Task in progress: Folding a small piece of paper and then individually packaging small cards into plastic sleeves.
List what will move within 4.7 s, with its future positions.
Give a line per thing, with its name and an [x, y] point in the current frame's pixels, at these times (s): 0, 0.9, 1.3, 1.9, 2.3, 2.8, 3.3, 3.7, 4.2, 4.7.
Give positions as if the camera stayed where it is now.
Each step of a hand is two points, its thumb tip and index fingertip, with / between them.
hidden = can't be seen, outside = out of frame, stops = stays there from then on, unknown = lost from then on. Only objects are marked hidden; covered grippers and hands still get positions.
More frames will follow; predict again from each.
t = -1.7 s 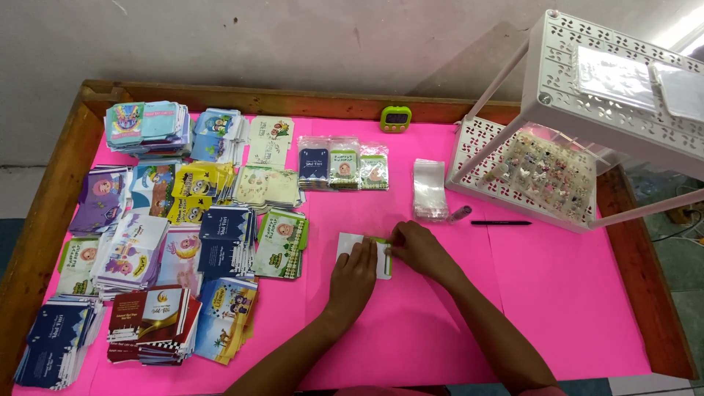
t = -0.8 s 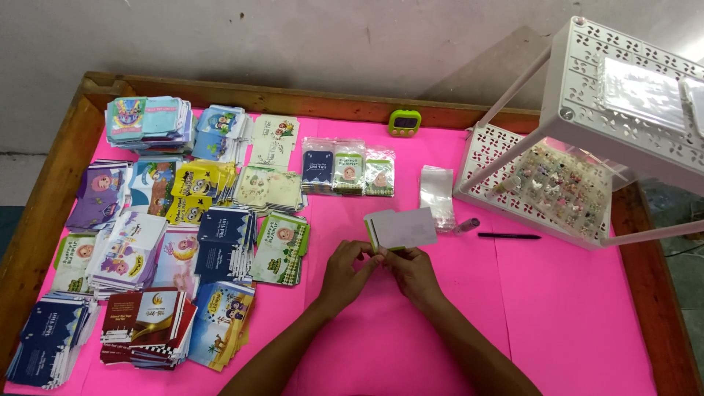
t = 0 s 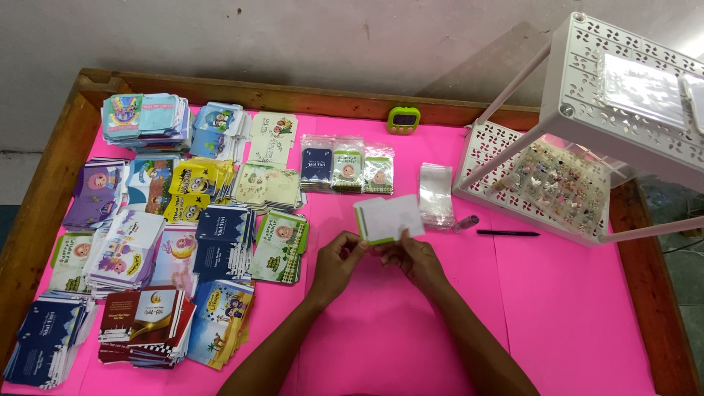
green and white printed paper envelope: [388, 219] [395, 239] [388, 236] [389, 236] [388, 237] [384, 236] [383, 238] [384, 239] [385, 242] [387, 248]
left hand: [364, 243]/[365, 249] [365, 249]/[366, 243] [370, 253]/[371, 245] [373, 254]/[376, 248] [374, 256]/[374, 251] [367, 250]/[369, 248] [366, 250]/[369, 249] [366, 250]/[368, 247] [365, 252]/[368, 250] [364, 257]/[369, 254]
right hand: [403, 229]/[389, 247] [411, 251]/[398, 234] [391, 255]/[386, 242] [383, 249]/[390, 248] [379, 250]/[387, 246] [383, 256]/[384, 239] [382, 261]/[387, 241] [383, 261]/[387, 242] [383, 255]/[389, 242] [390, 250]/[393, 249]

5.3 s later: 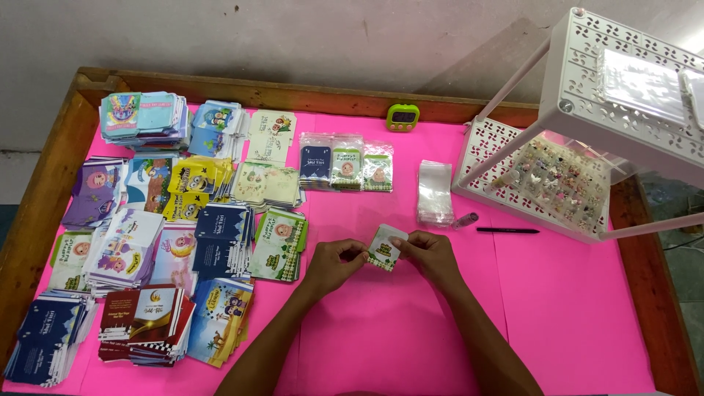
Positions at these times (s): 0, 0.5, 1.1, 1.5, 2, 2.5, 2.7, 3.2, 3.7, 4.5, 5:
green and white printed paper envelope: [386, 247] [386, 248] [382, 238] [379, 233] [379, 234] [382, 238] [382, 241] [383, 241] [386, 246] [375, 268] [377, 274]
right hand: [393, 242]/[397, 250] [394, 240]/[397, 245] [388, 248]/[391, 251] [382, 255]/[383, 247] [381, 259]/[382, 251] [385, 252]/[390, 254] [383, 250]/[392, 255] [384, 246]/[388, 241] [395, 240]/[396, 239] [375, 256]/[368, 254] [376, 259]/[369, 259]

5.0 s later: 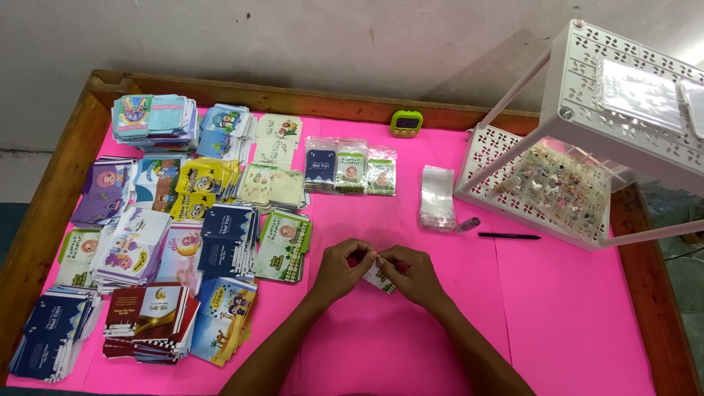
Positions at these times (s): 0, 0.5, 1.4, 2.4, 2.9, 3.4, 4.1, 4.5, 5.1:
green and white printed paper envelope: [381, 275] [370, 265] [375, 267] [371, 254] [384, 238] [377, 234] [386, 271] [381, 274] [379, 269]
left hand: [372, 253]/[374, 254] [359, 243]/[360, 244] [369, 248]/[369, 246] [353, 233]/[354, 238] [369, 245]/[370, 250] [366, 239]/[369, 250] [371, 261]/[373, 269] [371, 247]/[373, 248] [365, 242]/[367, 244]
right hand: [380, 260]/[373, 261] [387, 256]/[382, 259] [381, 253]/[377, 249] [381, 251]/[379, 245] [376, 253]/[385, 229] [394, 247]/[403, 225] [378, 255]/[378, 253] [374, 260]/[373, 257] [381, 255]/[377, 254]

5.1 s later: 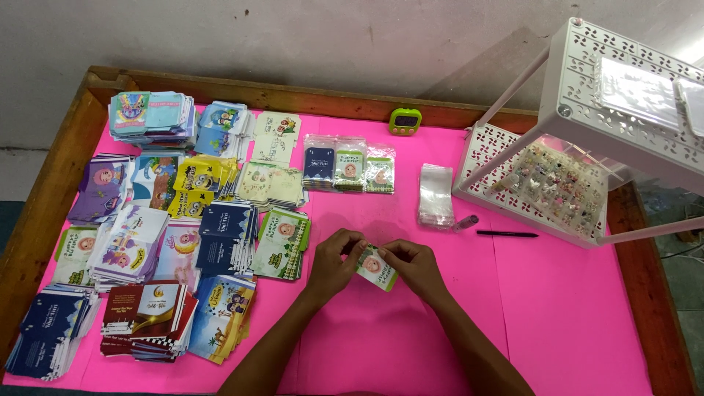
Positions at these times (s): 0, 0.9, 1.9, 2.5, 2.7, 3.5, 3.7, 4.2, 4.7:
green and white printed paper envelope: [377, 267] [381, 273] [369, 254] [377, 271] [370, 260] [381, 247] [380, 241] [372, 242] [379, 242]
left hand: [364, 241]/[365, 243] [370, 246]/[372, 246] [352, 232]/[354, 235] [366, 243]/[368, 247] [356, 235]/[356, 238] [363, 249]/[365, 245] [362, 243]/[361, 236] [356, 239]/[347, 223] [368, 252]/[373, 235]
right hand: [380, 254]/[375, 253] [379, 255]/[372, 254] [394, 239]/[391, 238] [378, 255]/[373, 253] [386, 254]/[381, 252] [386, 239]/[388, 223] [380, 248]/[390, 227] [421, 222]/[431, 205] [413, 229]/[429, 213]

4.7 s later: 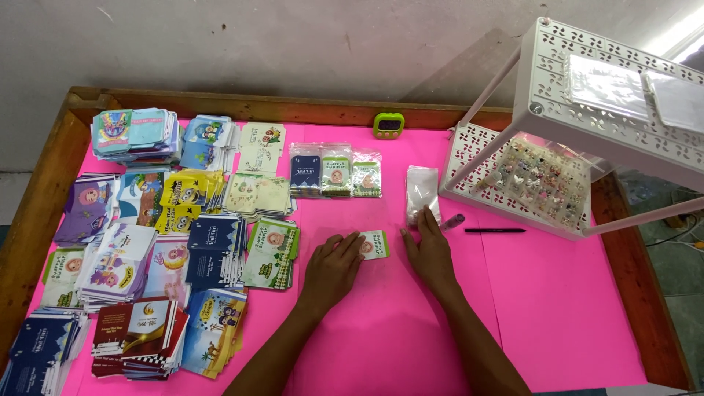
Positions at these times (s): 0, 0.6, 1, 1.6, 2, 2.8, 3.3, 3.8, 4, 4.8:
clear plastic sleeve: [421, 198] [358, 226] [334, 223] [327, 225] [324, 225] [337, 230] [350, 233] [358, 233] stops
left hand: [359, 256]/[362, 239] [339, 240]/[330, 220] [330, 233]/[323, 218] [327, 233]/[322, 222] [333, 234]/[330, 222] [351, 247]/[342, 222] [351, 248]/[344, 225] [347, 242]/[345, 236] [352, 244]/[349, 242] [358, 244]/[354, 249]
right hand: [402, 231]/[418, 213] [353, 279]/[345, 248] [365, 254]/[369, 228] [374, 250]/[379, 237] [379, 241]/[387, 231] [372, 250]/[377, 231] [377, 253]/[376, 244] [380, 249]/[381, 239] [378, 250]/[381, 238] [376, 253]/[383, 232]

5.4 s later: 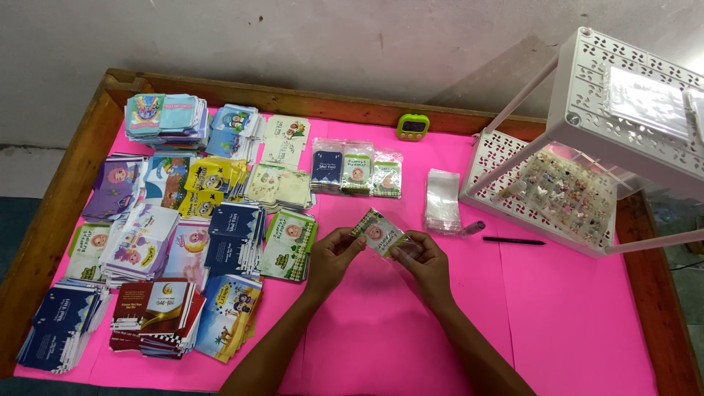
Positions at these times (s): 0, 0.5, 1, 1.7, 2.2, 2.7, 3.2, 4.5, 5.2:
green and white printed paper envelope: [378, 233] [382, 235] [379, 243] [389, 237] [386, 239] [391, 256] [400, 253] [385, 229] [375, 230]
clear plastic sleeve: [381, 234] [385, 236] [383, 244] [389, 233] [387, 232] [391, 252] [401, 250] [385, 226] [376, 227]
left hand: [365, 238]/[364, 236] [368, 242]/[368, 237] [360, 239]/[363, 233] [377, 246]/[376, 240] [369, 246]/[372, 241] [376, 251]/[376, 249] [381, 254]/[386, 252] [376, 246]/[374, 240] [365, 241]/[365, 236]
right hand: [395, 252]/[404, 233] [396, 248]/[406, 230] [396, 251]/[405, 229] [393, 246]/[392, 244] [393, 247]/[392, 246] [395, 249]/[395, 257] [382, 252]/[389, 254] [387, 252]/[388, 245] [383, 251]/[384, 244]

